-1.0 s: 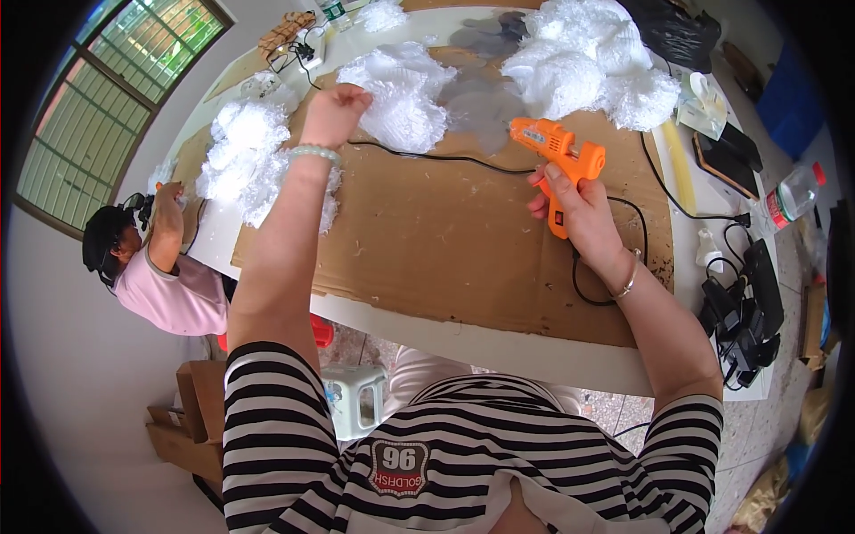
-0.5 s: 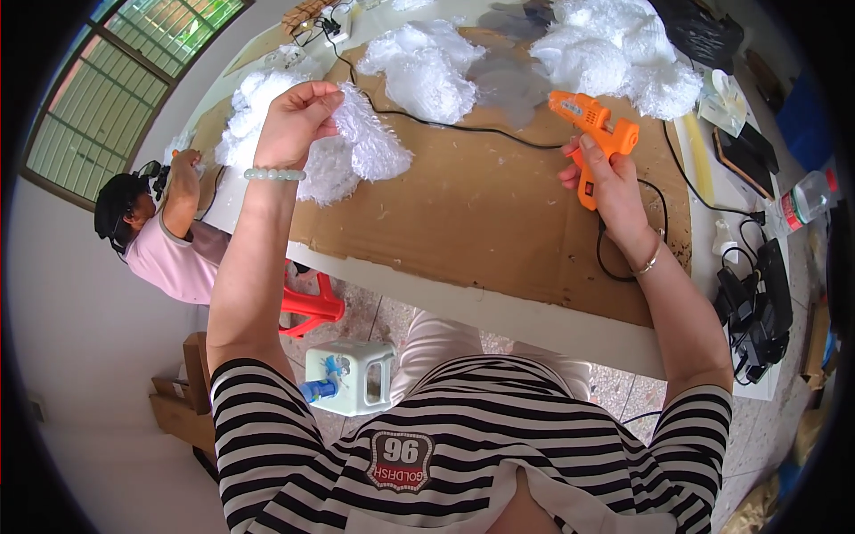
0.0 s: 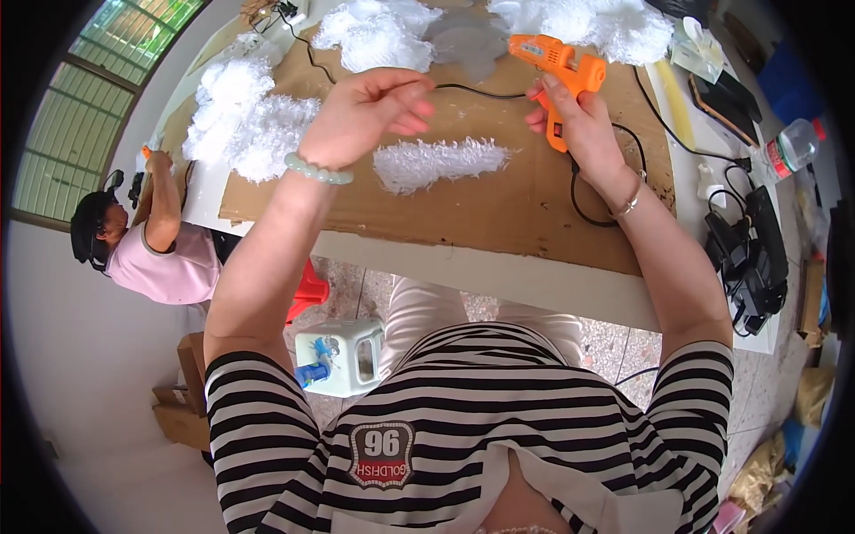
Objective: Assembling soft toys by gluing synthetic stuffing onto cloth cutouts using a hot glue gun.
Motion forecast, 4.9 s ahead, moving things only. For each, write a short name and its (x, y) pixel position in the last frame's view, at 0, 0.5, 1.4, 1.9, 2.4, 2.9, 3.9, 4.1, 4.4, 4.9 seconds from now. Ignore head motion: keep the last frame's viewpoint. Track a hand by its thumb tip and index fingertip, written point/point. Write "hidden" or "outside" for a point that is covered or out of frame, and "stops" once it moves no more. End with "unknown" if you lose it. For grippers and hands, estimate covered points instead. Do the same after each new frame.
orange hot glue gun: (561, 69) (556, 72) (515, 89) (542, 68) (502, 104) (502, 100) (539, 75) (538, 74) (549, 69) (546, 68)
white fluffy fabric cutout: (441, 162) (446, 162) (451, 147) (447, 167) (434, 159) (454, 180) (447, 155) (445, 139) (434, 139) (472, 160)
left hand: (422, 92)/(435, 93) (412, 163)/(410, 138) (423, 115)/(427, 104) (418, 164)/(416, 137) (418, 129)/(416, 127) (465, 132)/(468, 130) (433, 151)/(429, 142) (466, 168)/(466, 151) (474, 160)/(475, 147) (439, 135)/(435, 97)
right hand: (549, 75)/(535, 87) (537, 85)/(527, 91) (503, 143)/(497, 122) (531, 114)/(525, 88) (493, 171)/(494, 120) (478, 183)/(489, 129) (518, 111)/(515, 100) (514, 110)/(512, 98) (525, 105)/(521, 94) (525, 102)/(522, 91)

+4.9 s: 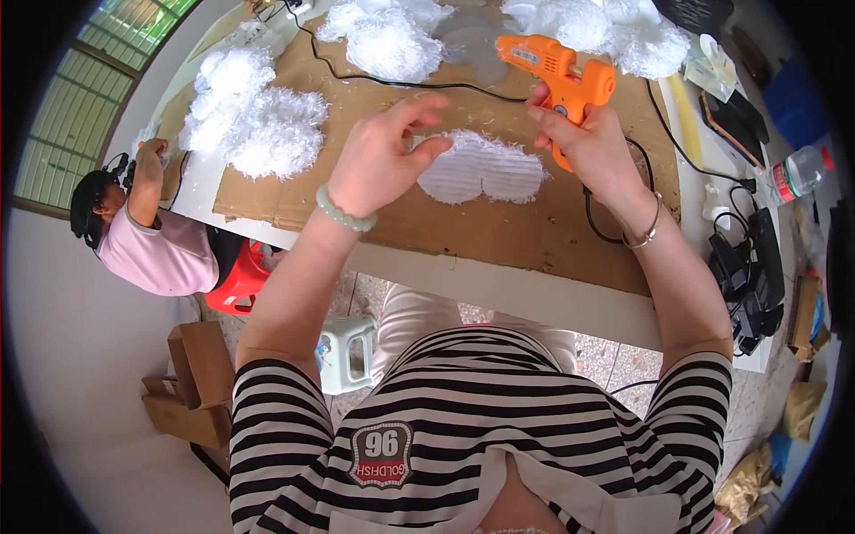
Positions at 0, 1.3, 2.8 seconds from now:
orange hot glue gun: (561, 77) (570, 81) (595, 81)
left hand: (445, 141)/(443, 100) (447, 197)/(454, 187) (448, 4)/(431, 4)
right hand: (537, 111)/(534, 99) (550, 102)/(539, 93) (569, 91)/(566, 88)

